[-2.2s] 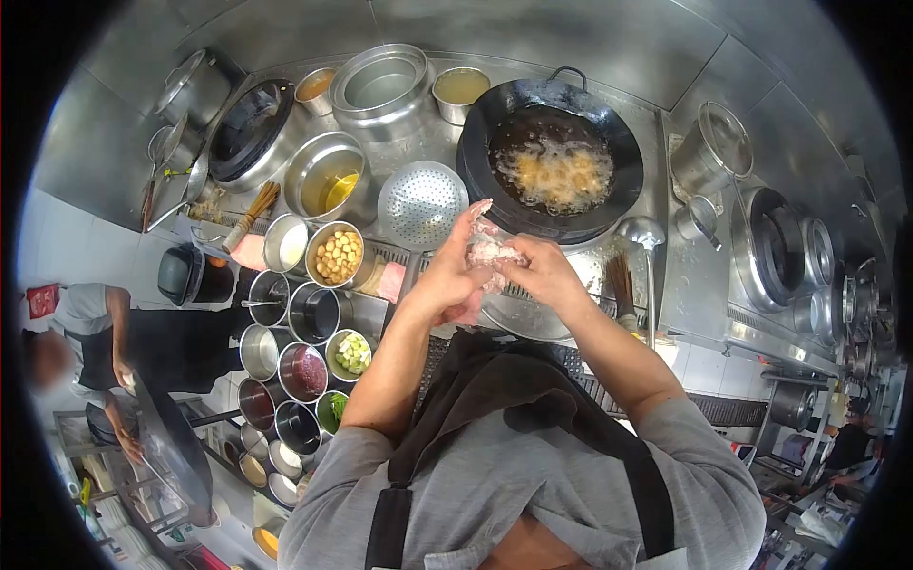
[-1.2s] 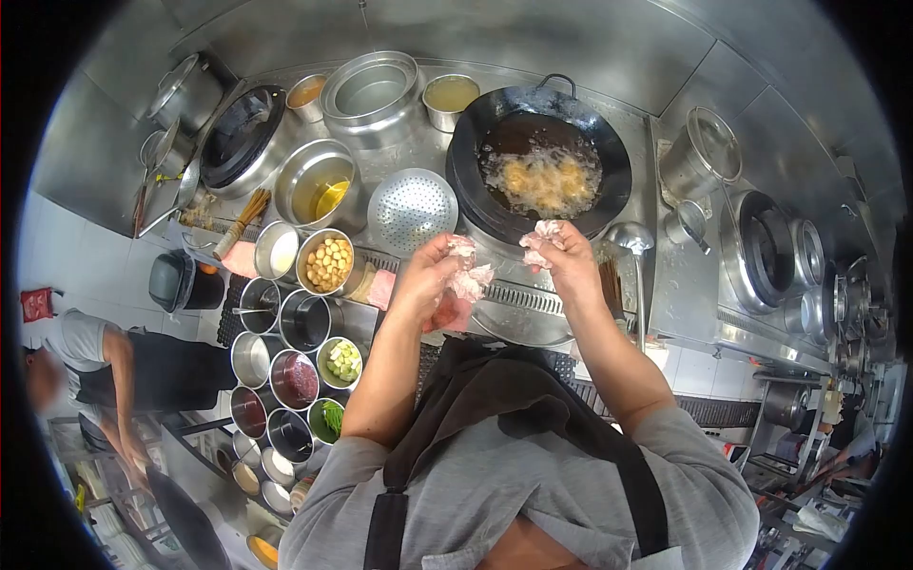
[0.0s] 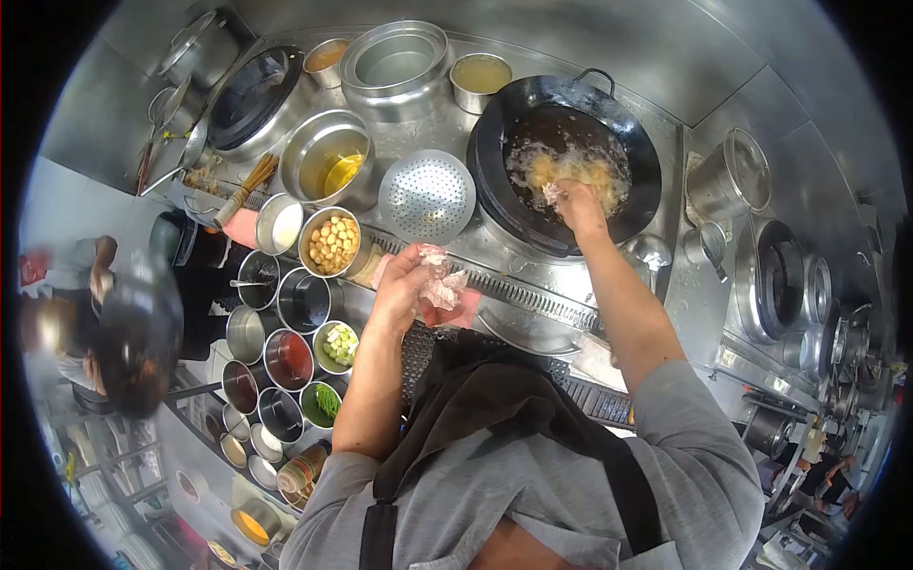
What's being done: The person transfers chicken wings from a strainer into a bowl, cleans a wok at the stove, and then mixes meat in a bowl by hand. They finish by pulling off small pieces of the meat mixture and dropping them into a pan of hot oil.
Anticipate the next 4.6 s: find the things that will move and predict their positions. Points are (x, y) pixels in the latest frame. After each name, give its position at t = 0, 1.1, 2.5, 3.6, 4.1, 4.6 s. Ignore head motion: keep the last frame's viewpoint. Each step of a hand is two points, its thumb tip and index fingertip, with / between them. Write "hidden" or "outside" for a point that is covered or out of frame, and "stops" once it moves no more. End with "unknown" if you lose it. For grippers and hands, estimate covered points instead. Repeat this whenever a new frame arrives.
clump of raw meat mixture: (441, 285) (523, 270) (499, 270) (477, 269) (468, 276) (533, 253)
small piece of meat mixture: hidden hidden (554, 292) (619, 247) (628, 182) (659, 200)
left hand: (438, 265)/(439, 253) (519, 293)/(524, 249) (494, 259)/(492, 247) (476, 260)/(475, 249) (469, 265)/(467, 258) (526, 252)/(526, 236)
right hand: (560, 194)/(554, 185) (533, 291)/(536, 272) (544, 298)/(544, 293) (614, 249)/(614, 237) (627, 185)/(632, 174) (661, 208)/(655, 192)

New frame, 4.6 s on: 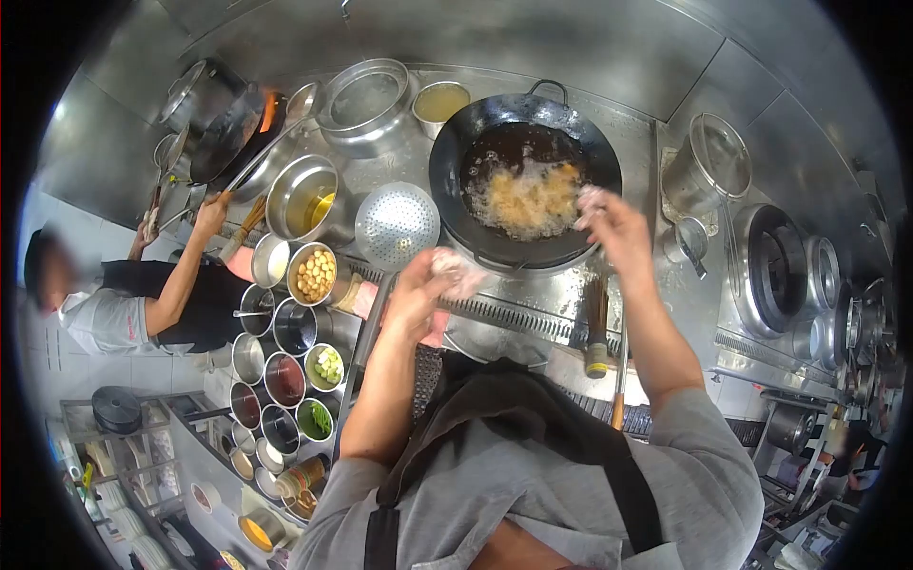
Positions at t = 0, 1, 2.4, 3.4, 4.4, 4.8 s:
clump of raw meat mixture: (458, 272) (503, 285) (499, 274) (458, 257) (450, 258) (435, 280)
left hand: (450, 272)/(450, 258) (497, 297)/(499, 275) (512, 292)/(501, 263) (472, 268)/(462, 246) (466, 269)/(457, 250) (451, 281)/(440, 271)
right hand: (590, 211)/(584, 196) (522, 298)/(515, 283) (528, 295)/(528, 280) (534, 294)/(535, 290) (526, 300)/(525, 301) (554, 278)/(544, 261)

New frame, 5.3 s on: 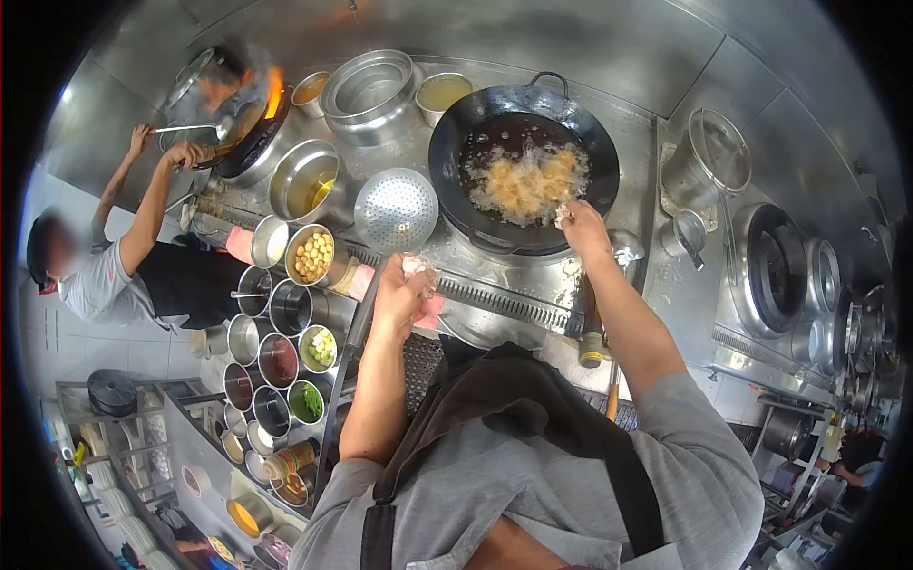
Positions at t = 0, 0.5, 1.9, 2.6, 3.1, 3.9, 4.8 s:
clump of raw meat mixture: (418, 269) (414, 270) (477, 245) (436, 233) (428, 270) (404, 297) (574, 191)
small piece of meat mixture: (564, 215) (561, 197) hidden hidden hidden hidden hidden
small piece of meat mixture: hidden hidden hidden (515, 243) (551, 247) (478, 198) hidden
left hand: (432, 273)/(422, 258) (429, 273)/(418, 262) (482, 256)/(469, 225) (454, 245)/(448, 228) (439, 276)/(434, 266) (419, 307)/(416, 285) (432, 287)/(426, 270)
right hand: (564, 213)/(566, 207) (563, 192)/(564, 182) (491, 272)/(493, 239) (512, 248)/(510, 238) (534, 246)/(543, 246) (497, 188)/(486, 161) (574, 190)/(576, 194)

